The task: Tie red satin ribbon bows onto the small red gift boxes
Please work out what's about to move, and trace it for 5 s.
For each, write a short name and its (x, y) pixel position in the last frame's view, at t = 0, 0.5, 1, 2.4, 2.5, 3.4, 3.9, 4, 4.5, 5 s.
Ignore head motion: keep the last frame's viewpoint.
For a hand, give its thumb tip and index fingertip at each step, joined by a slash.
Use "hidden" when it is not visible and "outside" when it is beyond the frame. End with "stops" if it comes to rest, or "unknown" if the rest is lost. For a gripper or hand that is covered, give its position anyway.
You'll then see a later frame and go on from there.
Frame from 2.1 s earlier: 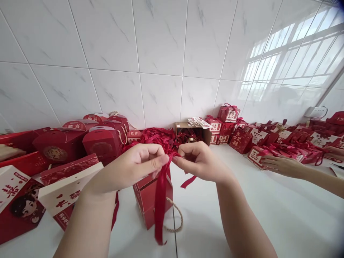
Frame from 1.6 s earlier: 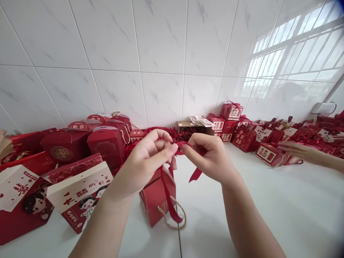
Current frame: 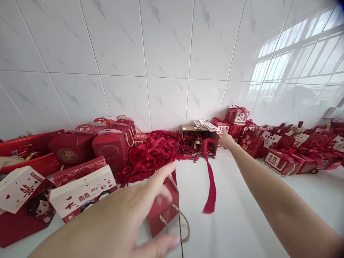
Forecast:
small red gift box with rope handles: (163, 209) (165, 201) (164, 186) stops
red satin ribbon: (192, 167) (204, 176) hidden (199, 214) (200, 214) (198, 214) (198, 216) (198, 213) (197, 213) (195, 213)
left hand: (170, 218)/(170, 165) (170, 215)/(169, 186) (159, 187)/(173, 163) (163, 175)/(169, 172) (164, 175)/(169, 172) (171, 172)/(175, 167) (171, 167)/(174, 166) (171, 168)/(174, 166) (170, 169)/(173, 167) (170, 168)/(174, 170)

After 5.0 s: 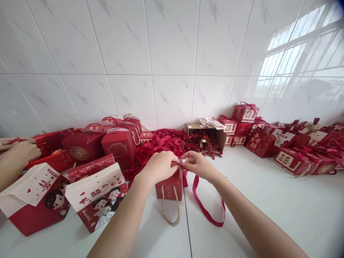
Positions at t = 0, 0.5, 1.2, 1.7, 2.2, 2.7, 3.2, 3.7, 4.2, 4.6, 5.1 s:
small red gift box with rope handles: (169, 183) (170, 181) (174, 178) (190, 181) (188, 184) (187, 183) (192, 187) (193, 186) (198, 190) (189, 208) (188, 209)
red satin ribbon: (203, 209) (198, 200) (213, 157) (213, 161) (194, 175) (193, 175) (184, 165) (174, 166) (196, 164) (187, 176) (189, 188)
left hand: (177, 165)/(181, 167) (178, 149)/(179, 147) (168, 165)/(164, 167) (183, 167)/(177, 168) (176, 166)/(176, 166) (177, 166)/(174, 170) (175, 161)/(171, 168) (159, 167)/(158, 167) (186, 165)/(186, 170) (171, 180)/(168, 193) (168, 190)/(155, 199)
right hand: (181, 164)/(182, 161) (184, 153)/(186, 159) (247, 132)/(241, 144) (206, 141)/(207, 150) (186, 158)/(184, 163) (183, 161)/(186, 168) (183, 164)/(183, 171) (189, 151)/(190, 155) (205, 172)/(215, 185) (202, 182)/(210, 198) (210, 182)/(224, 192)

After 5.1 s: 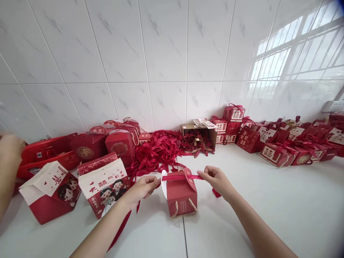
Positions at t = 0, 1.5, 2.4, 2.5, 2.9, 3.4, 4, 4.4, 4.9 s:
red satin ribbon: (182, 176) (186, 175) (192, 169) (192, 170) (192, 171) (201, 161) (196, 155) (194, 153) (193, 154)
left hand: (164, 178)/(153, 187) (172, 206)/(173, 201) unknown
right hand: (198, 170)/(210, 178) (200, 182)/(206, 199) (211, 169)/(208, 171) (212, 169)/(211, 172) (222, 159)/(223, 163) (210, 132)/(210, 133) (203, 127)/(199, 127) (197, 127)/(194, 129) (197, 129)/(194, 131)

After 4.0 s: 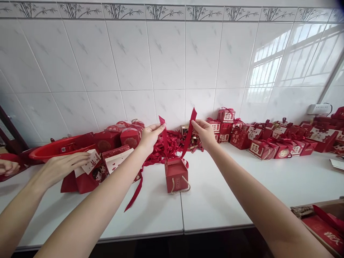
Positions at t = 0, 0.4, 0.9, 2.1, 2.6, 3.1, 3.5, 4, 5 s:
red satin ribbon: (187, 141) (186, 139) (184, 139) (173, 142) (175, 154) (176, 165) (177, 167) (176, 166) (175, 163)
left hand: (167, 124)/(165, 125) (166, 122)/(165, 123) (168, 121)/(166, 122) (169, 131)/(171, 129) (147, 150)/(154, 144) (160, 165)/(160, 165) (171, 167)/(166, 170) (169, 170)/(163, 166) (167, 161)/(165, 166)
right hand: (191, 122)/(190, 123) (187, 121)/(186, 124) (186, 122)/(185, 125) (178, 137)/(172, 139) (201, 145)/(201, 148) (196, 155)/(196, 157) (183, 165)/(189, 171) (188, 164)/(192, 170) (178, 159)/(179, 164)

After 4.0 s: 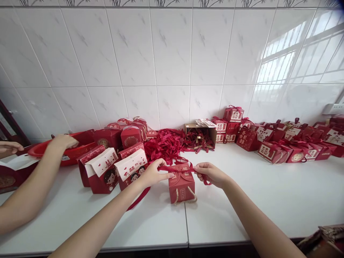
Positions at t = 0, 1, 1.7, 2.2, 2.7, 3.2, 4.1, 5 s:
small red gift box with rope handles: (182, 185) (183, 185) (181, 189) (182, 188) (181, 189) (180, 189) (181, 203) (180, 203)
red satin ribbon: (181, 169) (180, 166) (175, 173) (179, 169) (179, 172) (178, 169) (182, 185) (179, 184)
left hand: (173, 174)/(166, 168) (171, 163)/(168, 168) (182, 157)/(181, 164) (179, 166)/(179, 166) (176, 171)/(176, 170) (177, 168)/(177, 165) (178, 180)/(182, 181) (171, 176)/(176, 178)
right hand: (194, 168)/(198, 174) (183, 162)/(184, 167) (179, 172)/(179, 175) (181, 163)/(184, 170) (179, 172)/(177, 171) (178, 169)/(178, 176) (191, 184)/(198, 189) (186, 188)/(177, 194)

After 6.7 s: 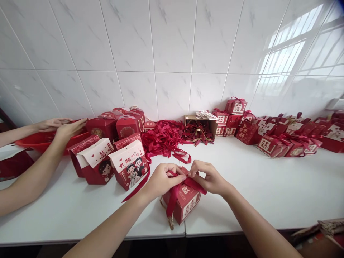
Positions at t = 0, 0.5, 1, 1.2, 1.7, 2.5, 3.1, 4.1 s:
small red gift box with rope handles: (182, 199) (182, 197) (182, 197) (182, 196) (182, 196) (236, 134) stops
red satin ribbon: (182, 179) (181, 179) (182, 178) (183, 178) (182, 179) (237, 127) stops
red and cream gift box with cartoon wedding couple: (130, 164) (130, 164) (130, 164) (130, 164) (130, 164) (132, 164) (168, 186) (168, 158)
red satin ribbon: (138, 188) (138, 188) (138, 188) (138, 188) (138, 188) (138, 188) (180, 219) (183, 164)
left hand: (187, 176)/(184, 180) (186, 177)/(182, 182) (185, 174)/(184, 176) (188, 175)/(184, 177) (184, 178)/(177, 179) (135, 153)/(117, 138) (160, 172)/(150, 157) (164, 148)/(162, 149)
right hand: (192, 173)/(193, 180) (196, 170)/(201, 174) (196, 176)/(190, 170) (194, 174)/(190, 176) (196, 184)/(190, 173) (221, 160)/(234, 148) (187, 178)/(192, 146) (198, 147)/(198, 148)

